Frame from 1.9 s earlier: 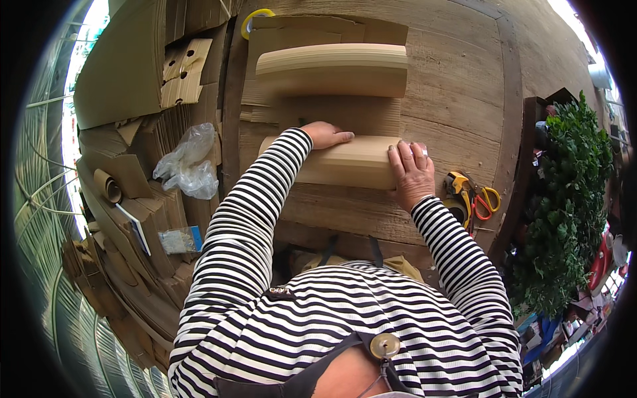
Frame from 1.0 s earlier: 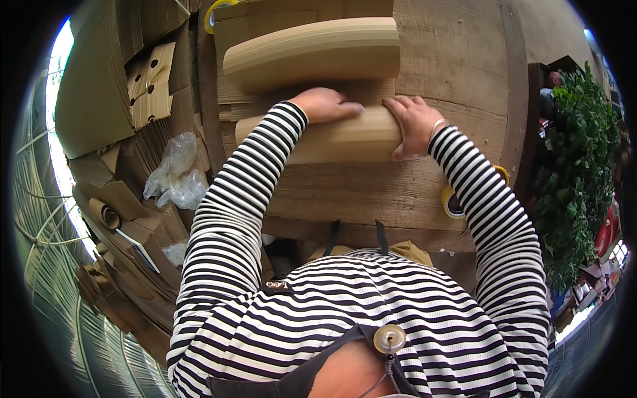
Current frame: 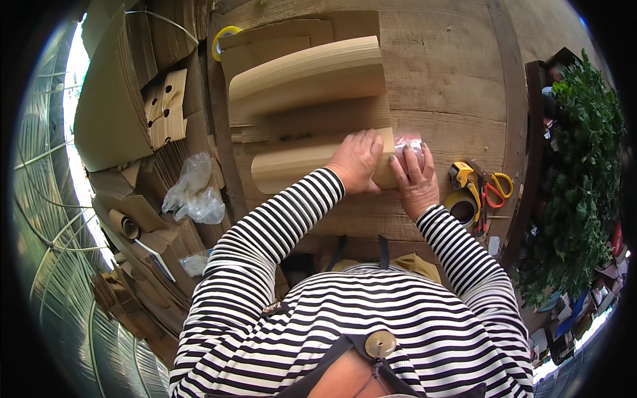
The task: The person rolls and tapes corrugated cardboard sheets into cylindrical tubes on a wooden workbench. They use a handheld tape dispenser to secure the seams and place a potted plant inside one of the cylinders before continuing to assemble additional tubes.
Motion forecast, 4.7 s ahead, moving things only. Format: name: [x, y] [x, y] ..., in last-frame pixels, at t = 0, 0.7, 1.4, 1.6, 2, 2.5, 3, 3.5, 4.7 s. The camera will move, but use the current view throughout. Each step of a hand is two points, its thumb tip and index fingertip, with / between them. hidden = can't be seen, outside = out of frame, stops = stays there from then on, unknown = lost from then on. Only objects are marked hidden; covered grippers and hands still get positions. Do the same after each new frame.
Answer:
cardboard tube wrapped around a plant pot: [328, 162] [326, 155] [325, 120] [331, 123] [348, 211] [354, 204] [346, 176] [354, 211] [346, 188]
roll of corrugated cardboard: [309, 76] [310, 77] [302, 59] [305, 58] [325, 153] [317, 139] [311, 122] [316, 160] [305, 139]
left hand: [377, 186]/[381, 136] [378, 169]/[378, 127] [372, 127]/[373, 87] [375, 134]/[374, 93] [395, 220]/[396, 174] [395, 197]/[396, 164] [382, 189]/[376, 134] [387, 218]/[386, 176] [384, 193]/[374, 139]
right hand: [400, 174]/[392, 157] [399, 174]/[395, 124] [391, 104]/[416, 69] [393, 124]/[401, 106] [409, 214]/[430, 183] [411, 208]/[404, 162] [402, 161]/[422, 122] [404, 219]/[428, 186] [382, 171]/[386, 129]

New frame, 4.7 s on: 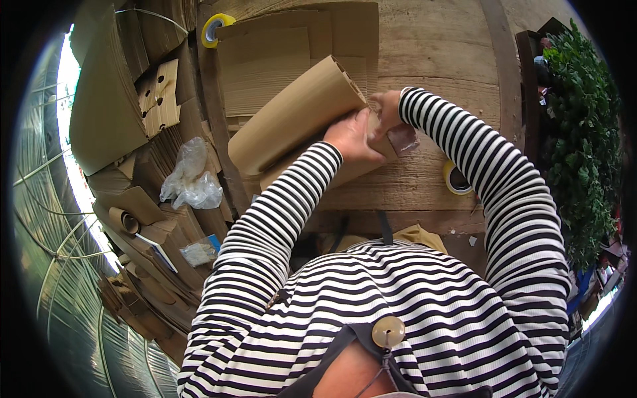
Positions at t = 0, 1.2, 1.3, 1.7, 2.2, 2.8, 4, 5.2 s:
cardboard tube wrapped around a plant pot: [340, 159] [347, 192] [339, 186] [325, 193] [340, 181] [390, 143] [351, 189] [342, 222]
roll of corrugated cardboard: [297, 115] [303, 137] [303, 136] [303, 140] [328, 131] [368, 90] [335, 137] [315, 157]
left hand: [380, 161]/[366, 109] [381, 184]/[380, 148] [379, 186]/[374, 139] [384, 201]/[376, 149] [397, 199]/[394, 159] [413, 133]/[409, 122] [405, 196]/[407, 168] [384, 235]/[382, 189]
right hand: [375, 139]/[377, 99] [398, 191]/[380, 147] [394, 191]/[382, 140] [393, 195]/[385, 144] [415, 199]/[405, 140] [464, 175]/[448, 135] [415, 214]/[415, 168] [399, 239]/[395, 200]

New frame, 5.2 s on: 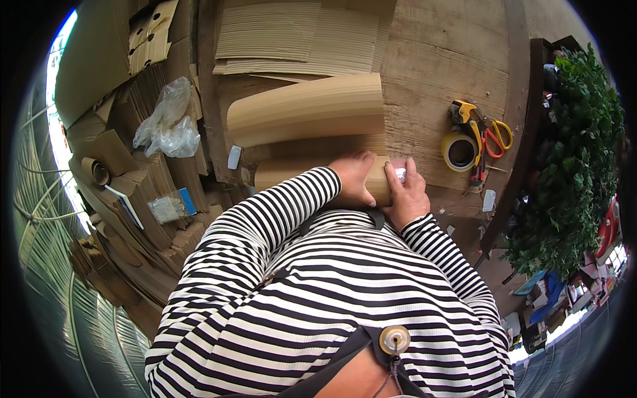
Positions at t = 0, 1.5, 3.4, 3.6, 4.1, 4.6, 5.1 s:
left hand: [371, 203]/[373, 155] [373, 199]/[373, 149] [381, 192]/[384, 180] [380, 192]/[385, 182] [387, 183]/[385, 156] [380, 193]/[382, 156] [380, 197]/[380, 157]
right hand: [385, 210]/[387, 166] [381, 202]/[379, 149] [305, 158]/[289, 151] [299, 155]/[284, 151] [349, 151]/[330, 146] [443, 148]/[423, 135] [380, 91]/[376, 66]

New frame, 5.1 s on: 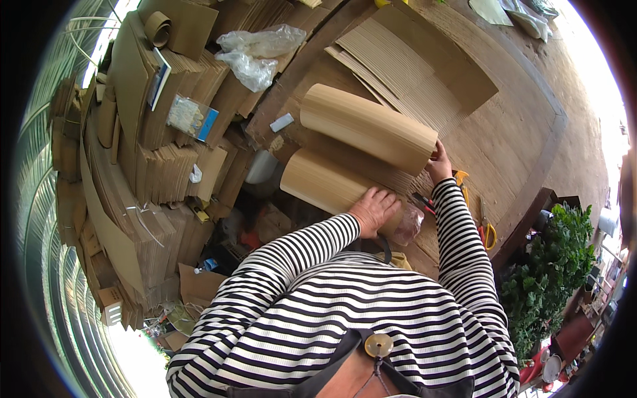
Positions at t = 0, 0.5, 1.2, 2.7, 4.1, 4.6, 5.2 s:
cardboard tube wrapped around a plant pot: [343, 194] [344, 197] [344, 193] [323, 176] [324, 184] [315, 184] [313, 182]
roll of corrugated cardboard: [368, 127] [354, 149] [444, 70] [439, 88] stops
yellow tape dispenser: [461, 187] [461, 187] [461, 187] [461, 187] [461, 187] [442, 220] [380, 193]
left hand: [376, 234]/[398, 201] [377, 230]/[391, 201] [378, 223]/[393, 199] [375, 168]/[375, 168] [346, 198]/[358, 179] [348, 202]/[360, 183] [359, 202]/[370, 189]
right hand: [422, 157]/[430, 138] [413, 154]/[411, 145] [469, 115]/[469, 115] [369, 203]/[373, 180] [448, 220]/[468, 216] [442, 234]/[449, 215] [380, 200]/[402, 180]

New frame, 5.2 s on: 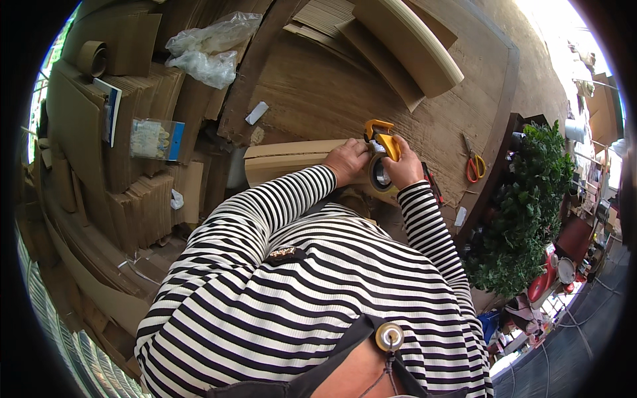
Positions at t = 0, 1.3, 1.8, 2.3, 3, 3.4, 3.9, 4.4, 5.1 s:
cardboard tube wrapped around a plant pot: [311, 162] [310, 160] [319, 158] [322, 156] [322, 111] [326, 109] [318, 152] [321, 118] [320, 142]
yellow tape dispenser: [382, 153] [378, 177] [373, 187] [377, 236] [377, 134] [370, 168] [372, 194] [378, 189] [373, 184]
left hand: [361, 168]/[370, 152] [358, 165]/[361, 152] [361, 176]/[369, 134] [355, 174]/[364, 128] [356, 127]/[363, 86] [348, 121]/[360, 80] [354, 150]/[361, 130] [352, 138]/[364, 96] [365, 142]/[365, 126]
right hand: [385, 159]/[397, 136] [382, 198]/[395, 165] [366, 209]/[380, 183] [366, 257]/[381, 234] [368, 160]/[387, 134] [360, 190]/[373, 167] [361, 214]/[376, 192] [365, 215]/[385, 190] [361, 208]/[377, 186]

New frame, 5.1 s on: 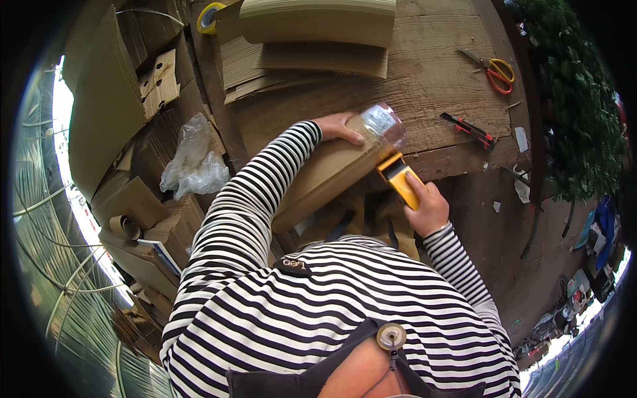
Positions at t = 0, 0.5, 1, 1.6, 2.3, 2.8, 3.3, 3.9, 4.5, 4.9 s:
cardboard tube wrapped around a plant pot: [328, 171] [313, 149] [311, 143] [288, 128] [341, 164] [330, 150] [330, 140] [303, 109] [309, 91] [323, 120]
yellow tape dispenser: [400, 179] [380, 152] [393, 154] [389, 153] [417, 170] [404, 156] [404, 169] [385, 132] [368, 95] [390, 115]
left hand: [364, 143]/[362, 120] [357, 140]/[329, 93] [338, 126]/[323, 84] [334, 118]/[308, 71] [373, 142]/[373, 105] [383, 139]/[369, 93] [363, 125]/[358, 82] [353, 101]/[335, 58] [333, 79]/[332, 43] [353, 98]/[351, 66]
right hand: [408, 205]/[408, 176] [390, 180]/[389, 147] [402, 174]/[398, 149] [404, 185]/[398, 147] [426, 195]/[423, 163] [409, 185]/[414, 154] [410, 193]/[410, 166] [393, 165]/[396, 127] [373, 114]/[373, 89] [396, 137]/[392, 111]

